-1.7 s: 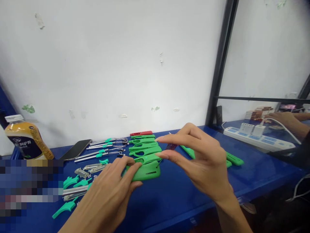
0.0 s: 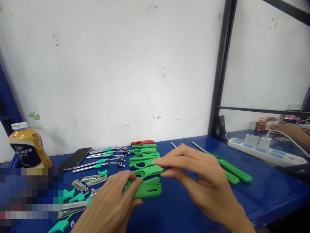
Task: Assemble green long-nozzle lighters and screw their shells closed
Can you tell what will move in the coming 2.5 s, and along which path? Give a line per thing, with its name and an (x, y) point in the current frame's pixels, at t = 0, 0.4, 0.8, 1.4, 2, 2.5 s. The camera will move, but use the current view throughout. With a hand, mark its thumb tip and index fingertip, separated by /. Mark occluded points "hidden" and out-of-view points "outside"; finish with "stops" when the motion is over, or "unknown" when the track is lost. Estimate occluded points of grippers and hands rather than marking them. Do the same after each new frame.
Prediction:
right hand: (165, 168)/(154, 165) (171, 165)/(152, 160) (158, 173)/(154, 161) (160, 174)/(156, 165) (161, 170)/(158, 165) (164, 168)/(158, 165)

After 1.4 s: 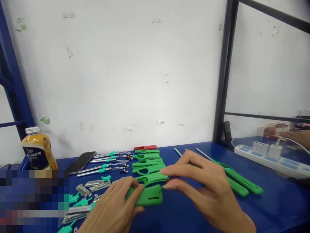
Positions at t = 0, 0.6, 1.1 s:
right hand: (165, 182)/(161, 173) (166, 178)/(163, 173) (169, 176)/(163, 173)

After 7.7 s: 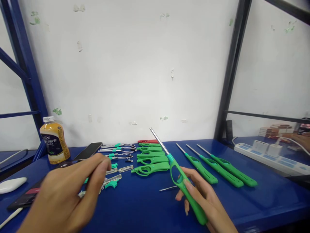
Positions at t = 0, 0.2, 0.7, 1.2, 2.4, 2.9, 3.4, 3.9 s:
green long-nozzle lighter: (181, 180) (179, 181) (171, 188) (169, 189) (187, 162) (192, 171) (197, 171) (196, 173)
left hand: (112, 166)/(115, 178) (151, 174)/(152, 181) (175, 195)/(171, 200) (173, 192)/(168, 204) (167, 186)/(168, 197) (141, 174)/(143, 182) (136, 183)/(144, 172) (137, 182)/(142, 179)
right hand: (185, 177)/(176, 169) (183, 179)/(174, 171) (177, 191)/(167, 180) (175, 191)/(164, 181) (195, 173)/(190, 164) (200, 175)/(197, 171) (208, 175)/(210, 178) (213, 177)/(212, 180)

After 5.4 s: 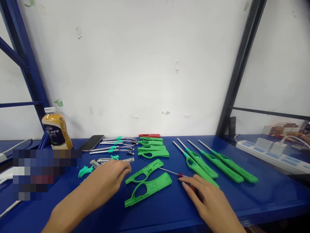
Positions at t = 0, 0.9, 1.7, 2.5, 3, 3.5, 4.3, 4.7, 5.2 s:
green lighter shell half (cover): (149, 189) (149, 189) (149, 189) (177, 177) (183, 168) stops
green lighter shell half (base): (145, 172) (145, 172) (145, 172) (145, 172) (144, 173) (141, 198) (154, 193) stops
metal nozzle tube with teal collar and wires: (111, 151) (111, 151) (109, 144) (111, 164) (113, 182) (113, 184) (121, 196) stops
left hand: (127, 168)/(128, 177) (108, 151)/(108, 146) (108, 147)/(108, 147) unknown
right hand: (185, 184)/(179, 180) (184, 185)/(179, 180) (183, 185)/(178, 179) (172, 179)/(175, 180) (160, 176)/(154, 165) (146, 206)/(141, 200) (165, 199)/(160, 191) stops

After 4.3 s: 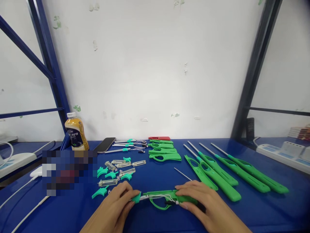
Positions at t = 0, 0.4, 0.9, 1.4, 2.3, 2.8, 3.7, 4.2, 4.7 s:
left hand: (133, 200)/(142, 193) (134, 206)/(149, 191) (134, 202)/(147, 194) (137, 200)/(147, 197) (131, 200)/(148, 196) (131, 197)/(144, 197) (129, 201)/(151, 197) (131, 199)/(147, 196) (119, 179)/(122, 174)
right hand: (180, 205)/(175, 196) (180, 205)/(174, 196) (180, 205)/(174, 196) (181, 206)/(174, 197) (180, 205)/(174, 198) (181, 205)/(175, 197) (176, 201)/(172, 202) stops

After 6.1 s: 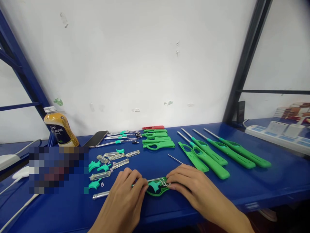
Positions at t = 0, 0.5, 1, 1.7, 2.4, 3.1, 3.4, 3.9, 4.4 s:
right hand: (169, 185)/(165, 187) (170, 185)/(166, 189) (171, 183)/(169, 190) (171, 184)/(171, 191) (171, 187)/(172, 194) (170, 188)/(170, 194) (171, 185)/(170, 191) (170, 189)/(168, 191) (167, 195)/(164, 181)

